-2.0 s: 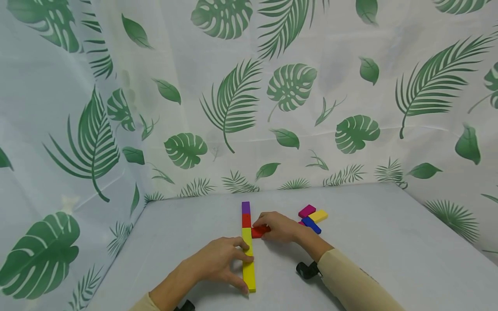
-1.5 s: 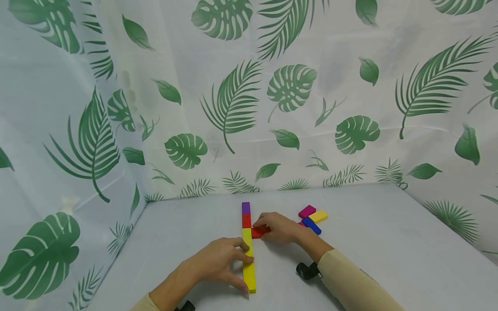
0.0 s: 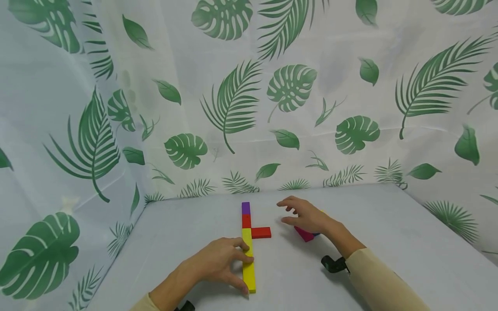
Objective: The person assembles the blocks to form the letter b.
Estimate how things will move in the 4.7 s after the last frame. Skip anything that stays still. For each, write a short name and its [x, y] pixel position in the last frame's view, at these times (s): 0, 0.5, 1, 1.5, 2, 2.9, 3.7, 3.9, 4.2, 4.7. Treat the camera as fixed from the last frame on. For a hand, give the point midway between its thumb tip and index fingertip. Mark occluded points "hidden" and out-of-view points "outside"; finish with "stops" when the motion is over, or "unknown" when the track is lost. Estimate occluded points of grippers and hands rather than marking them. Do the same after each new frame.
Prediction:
magenta block: [304, 234] [304, 234] [304, 234] [303, 231] [302, 232] [299, 232] [294, 228] [290, 226] [285, 228] [280, 234]
right hand: [287, 214] [296, 212] [302, 220] [305, 226] [304, 229] [303, 234] [298, 228] [295, 226] [289, 228] [285, 233]

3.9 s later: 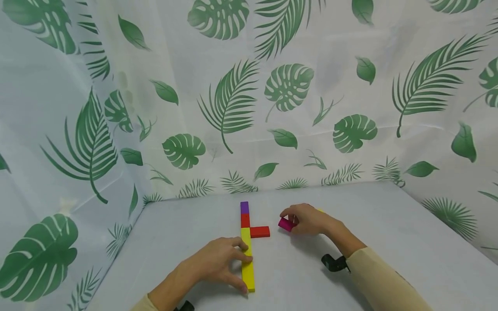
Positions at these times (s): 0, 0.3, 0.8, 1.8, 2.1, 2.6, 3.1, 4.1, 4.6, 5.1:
magenta block: [288, 225] [283, 227] [279, 233] stops
right hand: [293, 225] [288, 227] [284, 232] [284, 234] [283, 234] [283, 235] [283, 234] [290, 206] [303, 201] [313, 217]

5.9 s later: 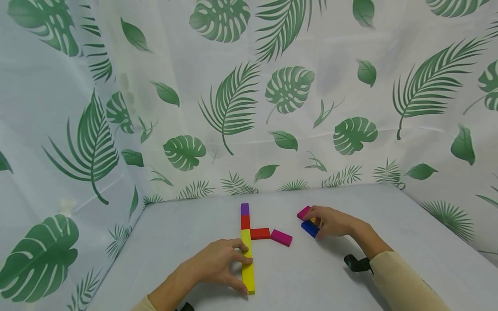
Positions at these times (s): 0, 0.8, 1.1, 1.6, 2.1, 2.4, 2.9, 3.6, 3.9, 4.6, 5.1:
blue block: [310, 229] [306, 235] [305, 236] [302, 234] [301, 239] [299, 242] [299, 253] stops
right hand: [315, 231] [314, 235] [312, 236] [309, 234] [308, 239] [307, 243] [307, 253] stops

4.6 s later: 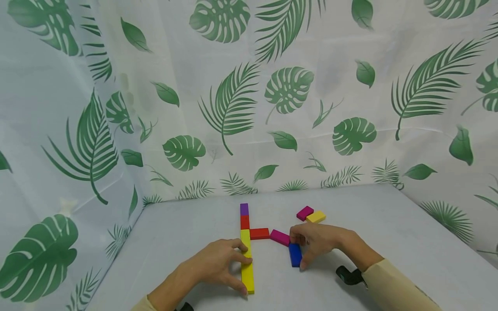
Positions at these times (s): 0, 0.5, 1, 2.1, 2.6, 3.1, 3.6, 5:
yellow block: [316, 217] [316, 217] [316, 217] [316, 217] [315, 217] [314, 218] [315, 219] [306, 222]
right hand: [303, 254] [303, 255] [302, 250] [313, 212] [314, 217] [315, 218] [319, 222] [309, 224]

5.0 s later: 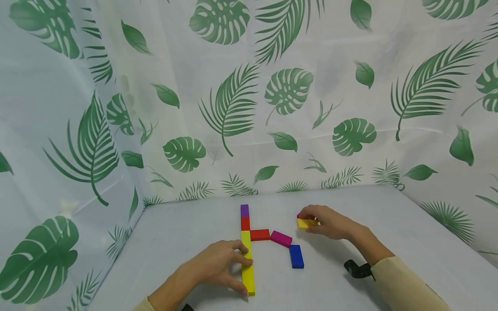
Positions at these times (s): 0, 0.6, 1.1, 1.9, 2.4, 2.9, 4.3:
yellow block: [307, 223] [298, 228] [294, 236] [292, 259] [287, 270] [286, 278] [292, 280]
right hand: [309, 224] [300, 230] [296, 237] [292, 260] [288, 273] [287, 282] [294, 283]

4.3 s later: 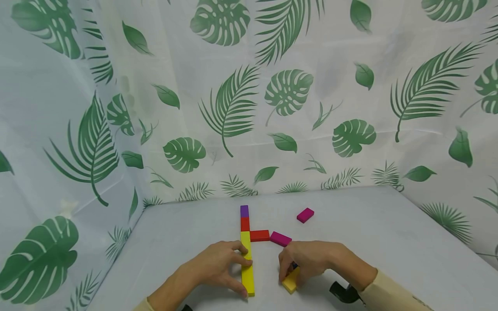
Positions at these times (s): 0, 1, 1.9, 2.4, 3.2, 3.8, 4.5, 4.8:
right hand: [294, 283] [293, 283] [284, 252] [290, 226] [299, 188] [302, 196] [306, 205] [307, 215]

